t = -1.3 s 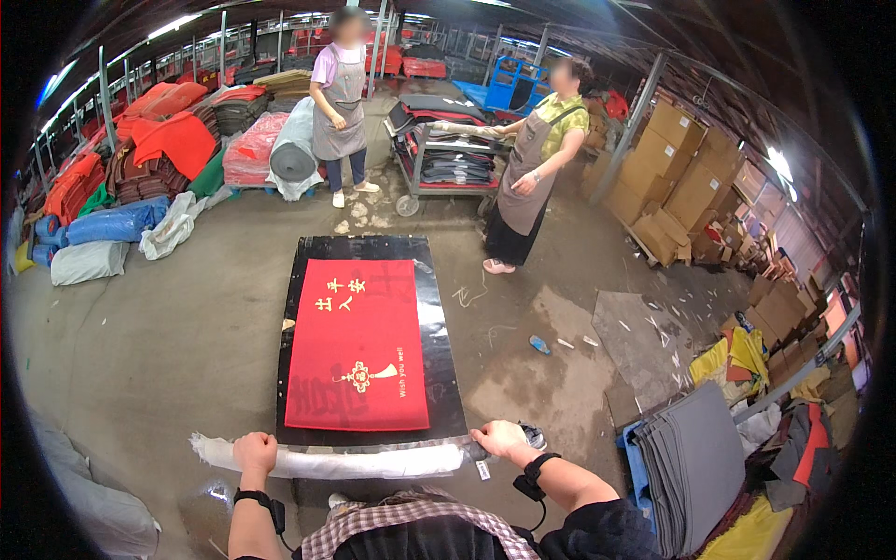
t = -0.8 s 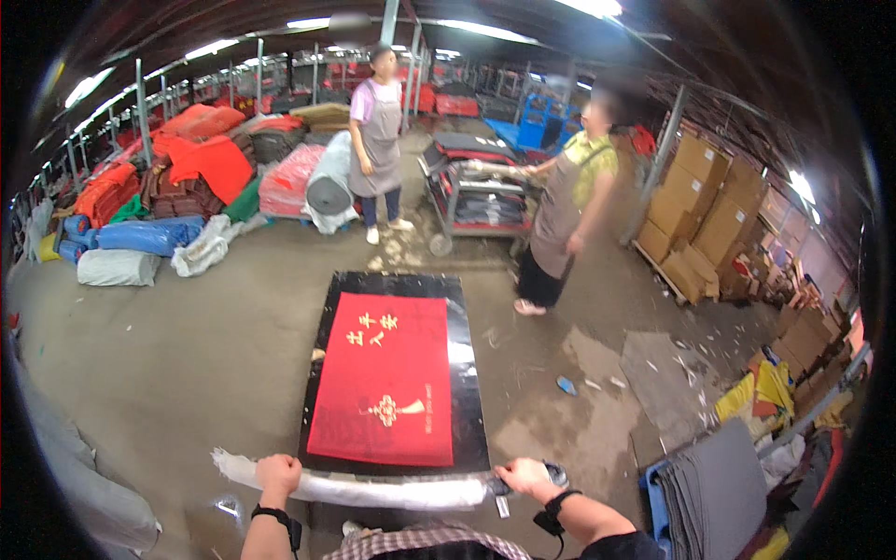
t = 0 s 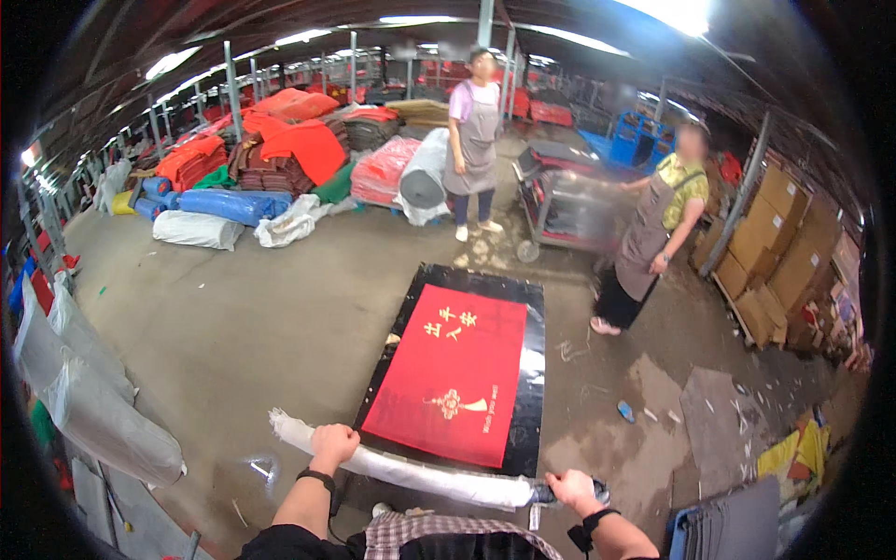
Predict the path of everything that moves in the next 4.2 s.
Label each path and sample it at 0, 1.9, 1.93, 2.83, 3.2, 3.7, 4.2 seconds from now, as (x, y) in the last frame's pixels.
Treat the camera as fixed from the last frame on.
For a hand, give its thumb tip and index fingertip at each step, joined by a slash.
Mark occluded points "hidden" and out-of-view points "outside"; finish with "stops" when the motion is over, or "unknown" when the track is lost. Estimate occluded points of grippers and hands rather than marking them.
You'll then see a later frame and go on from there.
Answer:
black flatbed cart with white-wrapped handle and red mat: (448, 388) (471, 392) (470, 392) (470, 393) (470, 395) (462, 403) (462, 395)

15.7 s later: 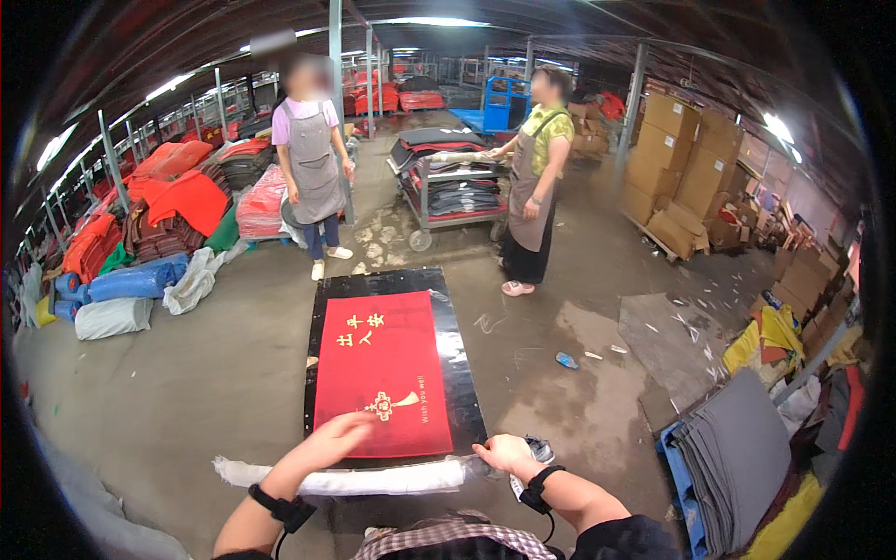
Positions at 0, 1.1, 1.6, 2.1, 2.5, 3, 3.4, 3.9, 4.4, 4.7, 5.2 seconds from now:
black flatbed cart with white-wrapped handle and red mat: (382, 391) (380, 386) (377, 387) (376, 388) (376, 389) (374, 391) (365, 391) (359, 398) (347, 408) (341, 410) (303, 406)
left hand: (368, 435)/(374, 424) (310, 461)/(306, 472) (310, 461)/(306, 471) (310, 461)/(307, 470) (309, 461)/(306, 470) (311, 461)/(307, 470) (312, 459)/(309, 468) (314, 462)/(312, 470) (316, 460)/(315, 469) (312, 458)/(311, 468) (269, 430)/(266, 431)
right hand: (479, 448)/(491, 456) (478, 452)/(491, 459) (477, 451)/(491, 458) (477, 451)/(491, 458) (476, 452)/(489, 458) (477, 452)/(492, 459) (480, 452)/(493, 457) (479, 454)/(499, 461) (480, 452)/(504, 459) (479, 456)/(504, 463) (427, 461)/(452, 472)

